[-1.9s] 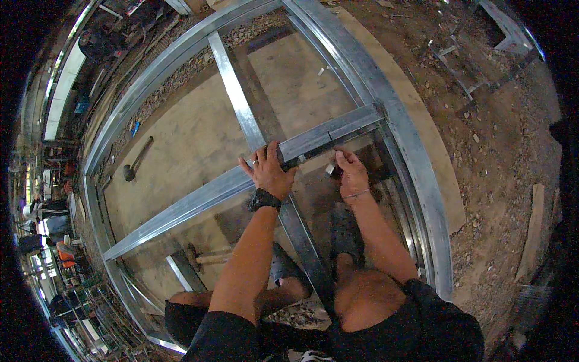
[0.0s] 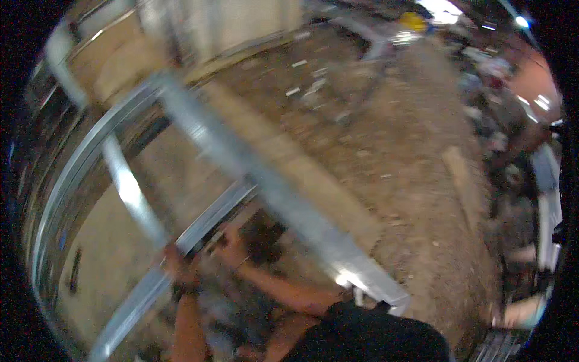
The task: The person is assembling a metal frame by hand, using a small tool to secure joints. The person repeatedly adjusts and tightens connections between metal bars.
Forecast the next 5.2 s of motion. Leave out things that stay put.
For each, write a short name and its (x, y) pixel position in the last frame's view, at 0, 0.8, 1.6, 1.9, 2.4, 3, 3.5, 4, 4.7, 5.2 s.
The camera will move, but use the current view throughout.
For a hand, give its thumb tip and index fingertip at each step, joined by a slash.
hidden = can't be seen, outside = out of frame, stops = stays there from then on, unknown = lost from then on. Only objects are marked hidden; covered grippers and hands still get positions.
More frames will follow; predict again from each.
small silver metal bracket: (220, 243) (224, 230) hidden hidden hidden hidden hidden hidden hidden hidden
right hand: (218, 235)/(221, 223) (226, 236)/(225, 221) (270, 276)/(250, 244) (270, 273)/(252, 243) (276, 278)/(260, 252) (278, 286)/(254, 262) (277, 293)/(254, 266) (279, 291)/(256, 264) (275, 289)/(255, 258) (268, 289)/(251, 261)

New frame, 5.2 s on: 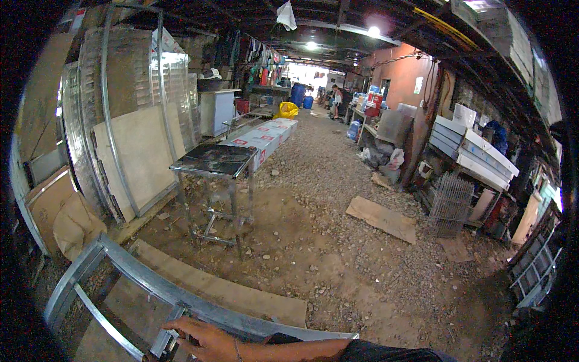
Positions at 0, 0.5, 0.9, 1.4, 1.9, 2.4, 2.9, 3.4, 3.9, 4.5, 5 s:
small silver metal bracket: hidden hidden hidden (170, 326) (176, 319) (199, 322) (181, 336) stops
right hand: (180, 341)/(164, 325) (180, 342)/(164, 325) (180, 343)/(163, 324) (180, 342)/(162, 314) (184, 334)/(174, 307) (198, 324)/(198, 314) (179, 340)/(182, 332) (176, 341)/(179, 334) (175, 341)/(179, 336) stops

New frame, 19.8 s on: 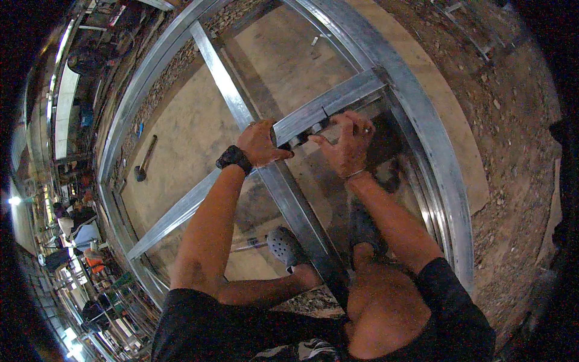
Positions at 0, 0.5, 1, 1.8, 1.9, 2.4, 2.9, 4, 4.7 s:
left hand: (291, 155)/(276, 132) (290, 155)/(279, 125) (287, 151)/(276, 121) (288, 153)/(274, 127) stops
right hand: (312, 137)/(334, 116) (317, 136)/(318, 90) (314, 135)/(316, 91) (316, 137)/(311, 94) stops

